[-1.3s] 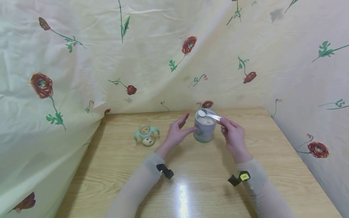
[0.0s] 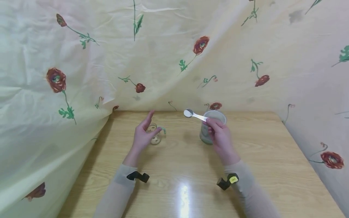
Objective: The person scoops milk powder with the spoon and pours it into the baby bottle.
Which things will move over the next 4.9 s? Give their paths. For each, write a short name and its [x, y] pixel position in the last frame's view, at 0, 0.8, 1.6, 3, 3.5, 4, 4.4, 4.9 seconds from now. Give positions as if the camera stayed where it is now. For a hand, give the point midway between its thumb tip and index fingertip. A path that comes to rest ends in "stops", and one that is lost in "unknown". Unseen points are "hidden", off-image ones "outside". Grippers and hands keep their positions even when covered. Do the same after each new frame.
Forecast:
metal measuring spoon: [196, 116] [179, 120] [173, 123] [162, 127] [161, 126] [159, 129] stops
left hand: [163, 119] [152, 125] [155, 129] [157, 131] stops
right hand: [212, 119] [194, 123] [188, 126] [176, 127] [174, 127] [170, 130] [169, 131] [169, 133]

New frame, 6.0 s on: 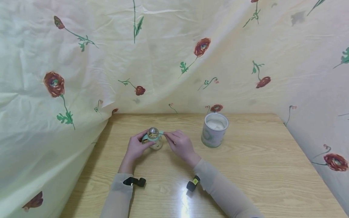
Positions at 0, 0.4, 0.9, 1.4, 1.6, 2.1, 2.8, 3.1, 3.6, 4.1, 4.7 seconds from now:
metal measuring spoon: [160, 133] [160, 133] [160, 133] [159, 133] [160, 133] [159, 133] [163, 131] [165, 130] [168, 128] [173, 123] [191, 119]
right hand: [170, 135] [170, 136] [170, 136] [170, 136] [170, 136] [170, 135] [177, 132] [180, 131] [183, 128] [189, 124] [207, 120]

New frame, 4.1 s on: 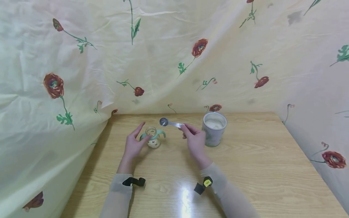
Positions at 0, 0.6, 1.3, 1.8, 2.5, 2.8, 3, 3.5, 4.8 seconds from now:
metal measuring spoon: [172, 124] [189, 119] [211, 115] [218, 118] [223, 120] [223, 121] [222, 121] [220, 120] [215, 125]
left hand: [153, 128] [158, 122] [185, 122] [204, 126] [211, 126] [212, 125] [213, 125] [216, 124] [218, 124]
right hand: [188, 124] [206, 120] [228, 117] [236, 118] [238, 119] [236, 120] [233, 122] [229, 122] [222, 127]

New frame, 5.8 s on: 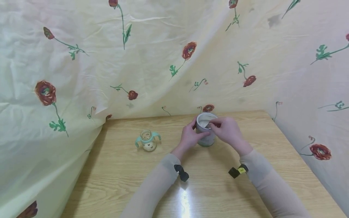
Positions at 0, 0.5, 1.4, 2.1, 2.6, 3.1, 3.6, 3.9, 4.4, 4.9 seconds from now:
metal measuring spoon: [208, 125] [212, 123] stops
right hand: [215, 124] [225, 121] [229, 123] [231, 124] [230, 124] stops

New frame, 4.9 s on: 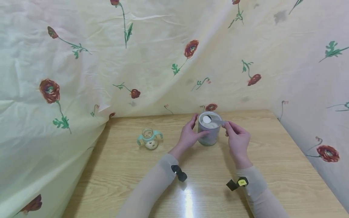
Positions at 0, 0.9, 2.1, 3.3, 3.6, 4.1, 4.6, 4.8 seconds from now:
metal measuring spoon: [215, 121] [211, 120] [201, 119] [178, 119] [171, 122] [160, 125] [156, 128] [155, 129]
left hand: [208, 122] [194, 123] [167, 125] [147, 127] [148, 131] [150, 134] stops
right hand: [232, 121] [227, 120] [217, 120] [194, 119] [186, 122] [175, 124] [171, 127] [170, 128]

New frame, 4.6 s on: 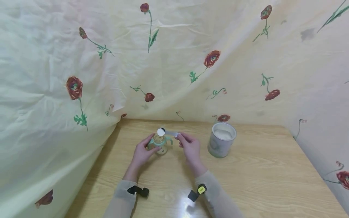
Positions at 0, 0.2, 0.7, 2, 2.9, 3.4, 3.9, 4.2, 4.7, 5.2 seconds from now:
metal measuring spoon: [169, 133] [168, 134] [166, 137] stops
right hand: [184, 133] [183, 135] [180, 136] [177, 139] stops

